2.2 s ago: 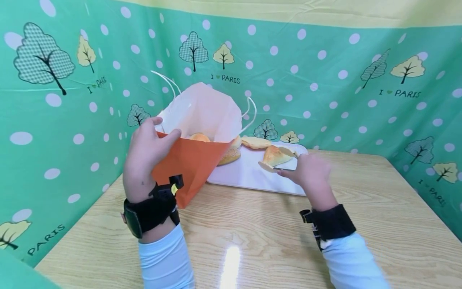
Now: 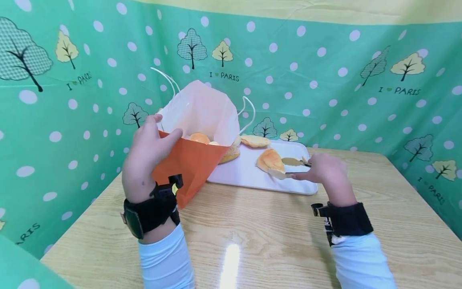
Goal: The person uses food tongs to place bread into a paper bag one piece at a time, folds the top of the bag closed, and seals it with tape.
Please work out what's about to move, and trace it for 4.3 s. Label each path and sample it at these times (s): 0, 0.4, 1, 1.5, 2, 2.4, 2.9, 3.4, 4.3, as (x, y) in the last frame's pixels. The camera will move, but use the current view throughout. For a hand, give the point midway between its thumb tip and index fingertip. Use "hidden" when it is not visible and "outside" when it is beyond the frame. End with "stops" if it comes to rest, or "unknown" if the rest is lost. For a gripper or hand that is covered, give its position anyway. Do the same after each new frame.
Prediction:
food tongs with cream tips: (294, 169) (290, 169) (292, 163) (292, 154) (294, 143) (295, 134) (298, 129) (300, 126) (304, 115)
triangular golden bread: (270, 161) (269, 160) (270, 152) (270, 139) (273, 124) (273, 111) (273, 98) (273, 91) (269, 60)
right hand: (300, 178) (297, 178) (300, 170) (300, 164) (299, 148) (301, 139) (303, 138) (306, 133) (308, 126)

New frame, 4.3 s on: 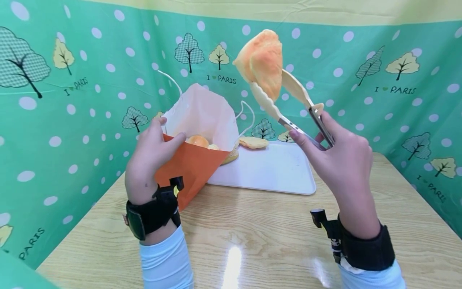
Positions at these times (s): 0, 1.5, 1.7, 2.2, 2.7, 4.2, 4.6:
food tongs with cream tips: (297, 115) (251, 142) stops
triangular golden bread: (261, 63) (208, 116) (211, 117) (215, 119) (214, 119) (214, 124) (219, 130)
right hand: (302, 126) (258, 147) stops

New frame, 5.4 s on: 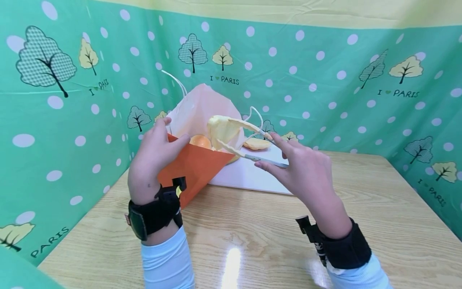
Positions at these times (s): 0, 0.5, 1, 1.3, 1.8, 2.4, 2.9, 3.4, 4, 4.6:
orange paper bag: (194, 153) (194, 153) (193, 151) (191, 150) (182, 146) (179, 147) stops
food tongs with cream tips: (255, 144) (255, 145) (257, 142) (261, 139) (292, 125) (283, 151) (277, 147) (276, 149) (288, 176) (295, 171)
triangular golden bread: (224, 132) (225, 132) (197, 134) stops
long striped bread roll: (256, 144) (256, 144) (256, 144) (256, 144) (256, 144) (256, 144) (256, 144) (254, 147) (252, 167) (262, 168)
left hand: (173, 125) (173, 125) (170, 124) (163, 122) (141, 119) stops
right hand: (262, 151) (262, 151) (265, 148) (268, 145) (296, 130) (289, 157) (286, 147) (287, 155) (300, 185) (312, 182)

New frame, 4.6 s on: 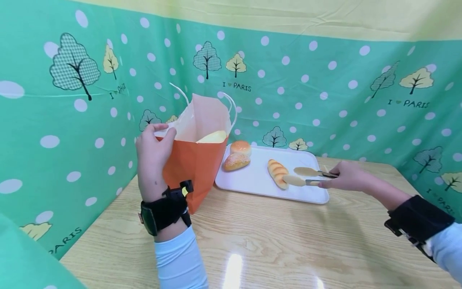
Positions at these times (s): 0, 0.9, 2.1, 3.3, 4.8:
food tongs with cream tips: (310, 177) (305, 183) (303, 179) (302, 184) (309, 168)
long striped bread roll: (279, 173) (280, 171) (284, 170) (279, 174) (287, 158)
left hand: (163, 126) (162, 127) (166, 127) (153, 128) (160, 127)
right hand: (328, 188) (315, 195) (310, 191) (309, 196) (322, 182)

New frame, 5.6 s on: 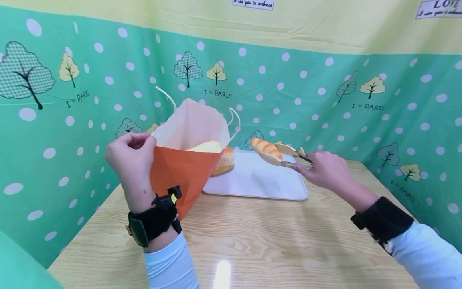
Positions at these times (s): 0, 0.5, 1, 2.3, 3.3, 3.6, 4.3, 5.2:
food tongs with cream tips: (289, 158) (291, 151) (293, 145) (283, 118) (230, 111) (229, 117) (224, 119) (271, 98)
long striped bread roll: (267, 150) (268, 141) (267, 135) (254, 105) (198, 94) (200, 103) (206, 137) hidden
right hand: (302, 170) (301, 161) (303, 156) (290, 127) (241, 124) (236, 129) (231, 126) (275, 110)

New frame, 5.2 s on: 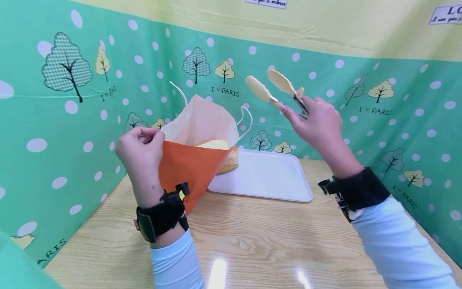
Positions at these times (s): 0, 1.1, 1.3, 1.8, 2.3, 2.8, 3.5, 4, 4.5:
food tongs with cream tips: (286, 98) (248, 166) (251, 166) (282, 175) (283, 181) (279, 178) (272, 177) (279, 176) (291, 165)
oval sugar-dusted bread: (228, 165) (228, 165) (231, 164) (261, 170) (254, 172) (253, 171) (251, 172) (259, 167) (269, 154)
right hand: (289, 110) (254, 171) (258, 173) (289, 185) (294, 190) (287, 187) (277, 183) (288, 186) (297, 169)

